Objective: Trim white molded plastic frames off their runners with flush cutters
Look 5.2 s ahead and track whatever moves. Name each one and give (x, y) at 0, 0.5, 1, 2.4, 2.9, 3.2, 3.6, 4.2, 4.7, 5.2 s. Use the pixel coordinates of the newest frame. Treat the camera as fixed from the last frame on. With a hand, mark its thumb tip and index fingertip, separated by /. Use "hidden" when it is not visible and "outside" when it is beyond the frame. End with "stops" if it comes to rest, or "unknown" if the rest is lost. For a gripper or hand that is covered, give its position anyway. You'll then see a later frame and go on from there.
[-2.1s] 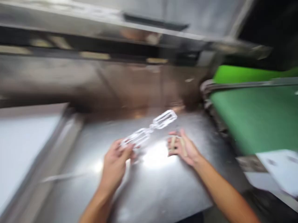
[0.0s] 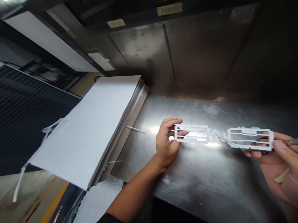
white molded plastic frame: (191, 134) (192, 134) (195, 137) (193, 126) (202, 137) (202, 138) (203, 139) (202, 140) (191, 156) (180, 168)
white molded plastic frame: (250, 139) (249, 139) (251, 138) (231, 116) (255, 133) (255, 134) (255, 137) (253, 138) (227, 140) (209, 144)
white curved plastic runner: (217, 136) (218, 136) (220, 137) (212, 121) (228, 135) (227, 135) (228, 137) (227, 138) (206, 146) (194, 156)
flush cutters with beige handles: (291, 152) hidden hidden (243, 150) (224, 148) (223, 148) (224, 149) (224, 150) (207, 159) (200, 167)
left hand: (187, 130)/(182, 122) (186, 131)/(181, 123) (187, 133)/(181, 124) (192, 128)/(187, 123) (200, 138)/(196, 132) (200, 138)/(196, 133) (201, 139)/(197, 133) (201, 140)/(197, 134) (201, 141)/(200, 132) (209, 152)/(201, 150)

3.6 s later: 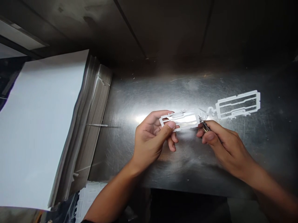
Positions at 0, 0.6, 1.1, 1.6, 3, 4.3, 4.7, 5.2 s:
white molded plastic frame: (180, 121) (179, 122) (170, 142) (161, 157) (162, 157) (165, 153) stops
white molded plastic frame: (238, 105) (236, 108) (209, 116) (188, 125) (183, 115) (181, 119) stops
white curved plastic runner: (208, 112) (207, 113) (187, 127) (174, 141) (213, 106) (209, 112) stops
flush cutters with beige handles: (205, 126) (205, 127) (188, 140) (182, 150) (214, 121) (206, 125) stops
left hand: (177, 121)/(173, 115) (177, 122)/(173, 116) (178, 123)/(178, 113) (189, 133)/(181, 133) (173, 119)/(169, 116) stops
right hand: (202, 131)/(200, 139) (201, 133)/(201, 139) (184, 150)/(196, 150) (177, 162)/(192, 157) (214, 129)/(212, 108) (206, 129)/(204, 107) (206, 129)/(205, 106) (206, 129)/(202, 109)

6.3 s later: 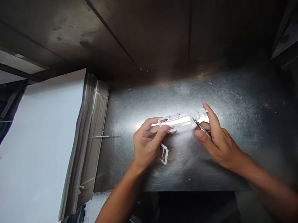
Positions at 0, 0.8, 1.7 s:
white molded plastic frame: (163, 154) (161, 155) (143, 159)
white molded plastic frame: (175, 122) (173, 120) (150, 117)
white curved plastic runner: (201, 115) (198, 115) (186, 128)
flush cutters with beige handles: (200, 126) (197, 125) (194, 134)
left hand: (168, 124)/(165, 122) (165, 119)/(166, 115) (161, 120)/(168, 115)
right hand: (196, 130)/(203, 103) (195, 130)/(199, 105) (190, 139)/(193, 129)

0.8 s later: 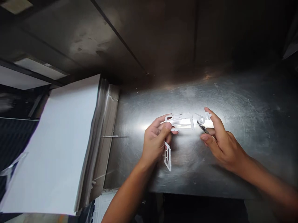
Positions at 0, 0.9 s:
white molded plastic frame: (167, 156) (151, 159)
white molded plastic frame: (179, 122) (158, 119)
white curved plastic runner: (204, 118) (192, 130)
flush cutters with beige handles: (203, 128) (200, 137)
right hand: (202, 133)/(205, 108) (196, 142)/(199, 131)

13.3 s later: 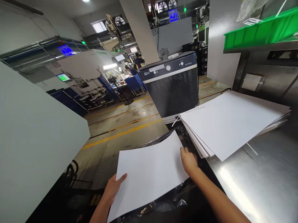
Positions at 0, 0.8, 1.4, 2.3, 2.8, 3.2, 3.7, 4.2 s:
large white paper sheet: (149, 173) (155, 170) (159, 171) (156, 170) (158, 171) (158, 170) (158, 170) (162, 168)
left hand: (128, 173)/(127, 172) (133, 169)/(130, 169) (137, 175)/(131, 166) (182, 149)/(182, 141) (181, 143)/(180, 137) (181, 141)/(179, 135) (182, 143)/(179, 137) (152, 159)/(148, 155)
right hand: (181, 157)/(182, 152) (183, 153)/(186, 150) (182, 158)/(184, 154) (182, 168)/(185, 163) stops

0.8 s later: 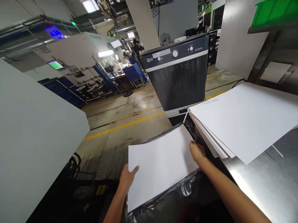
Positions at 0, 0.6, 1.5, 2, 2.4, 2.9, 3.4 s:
large white paper sheet: (161, 166) (165, 166) (161, 165) (163, 166) (163, 165) (163, 165) (167, 163)
left hand: (137, 165)/(134, 164) (142, 170)/(135, 161) (188, 144)/(187, 137) (187, 138)/(185, 132) (186, 136)/(184, 130) (187, 138)/(184, 132) (157, 154)/(153, 150)
right hand: (190, 149)/(192, 146) (188, 154)/(190, 149) (188, 164)/(190, 158) stops

